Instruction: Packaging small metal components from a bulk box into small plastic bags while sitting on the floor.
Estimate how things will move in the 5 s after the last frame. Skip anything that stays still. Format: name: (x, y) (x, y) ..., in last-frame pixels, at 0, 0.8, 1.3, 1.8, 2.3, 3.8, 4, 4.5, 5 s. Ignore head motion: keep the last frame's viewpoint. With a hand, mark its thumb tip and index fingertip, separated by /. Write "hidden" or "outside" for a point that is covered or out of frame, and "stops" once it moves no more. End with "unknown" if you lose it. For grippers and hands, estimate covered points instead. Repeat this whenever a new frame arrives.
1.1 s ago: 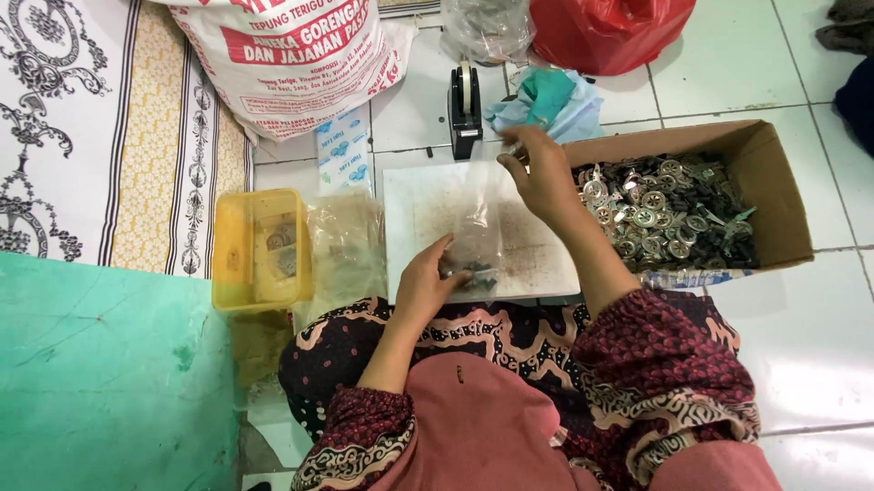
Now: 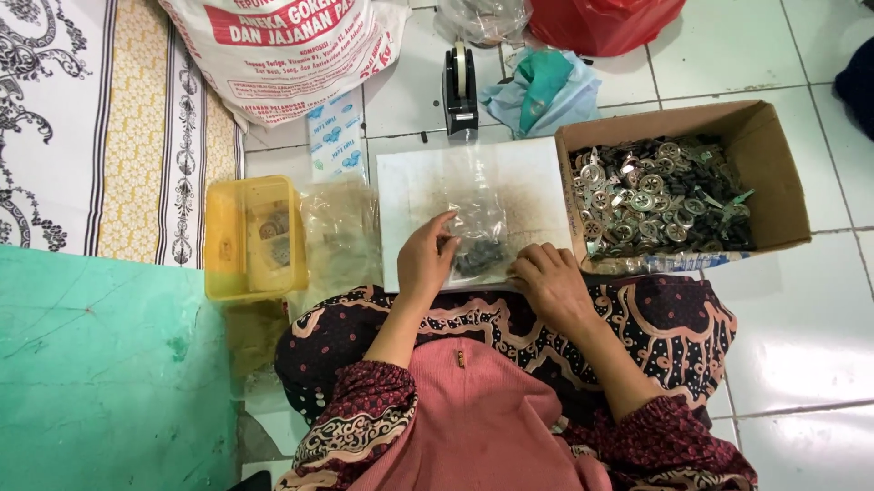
left hand: (456, 241)/(454, 215) (469, 251)/(472, 244) (469, 250)/(462, 232) (491, 256)/(487, 222) (486, 225)/(492, 203) (461, 214)/(459, 205) (461, 214)/(461, 204) (464, 213)/(462, 201) (463, 216)/(448, 171)
right hand: (506, 277)/(514, 271) (494, 279)/(497, 252) (493, 277)/(500, 255) (483, 272)/(484, 218) (483, 161)/(496, 137) (516, 193)/(511, 177) (503, 194)/(497, 180) (487, 201)/(484, 196) (496, 208)/(495, 191)

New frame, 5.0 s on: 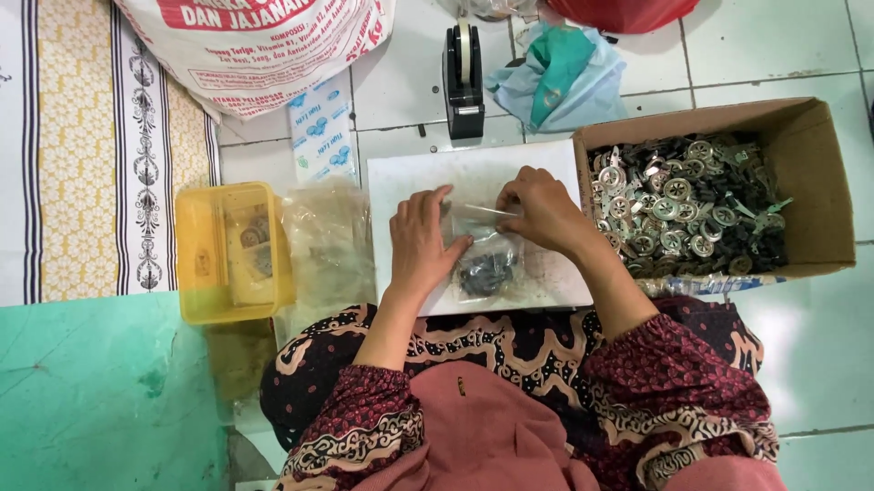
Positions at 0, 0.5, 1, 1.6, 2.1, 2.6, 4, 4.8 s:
left hand: (468, 239)/(451, 189) (450, 230)/(461, 232) (463, 235)/(459, 225) (464, 227)/(469, 221) (481, 253)/(486, 242) (485, 260)/(489, 243) (481, 258)/(485, 245) (476, 256)/(482, 239)
right hand: (504, 229)/(505, 210) (499, 231)/(500, 225) (522, 238)/(506, 236) (509, 214)/(506, 218) (523, 228)/(514, 230) (488, 114)/(493, 106) (471, 123)/(493, 127) (509, 230)/(513, 231)

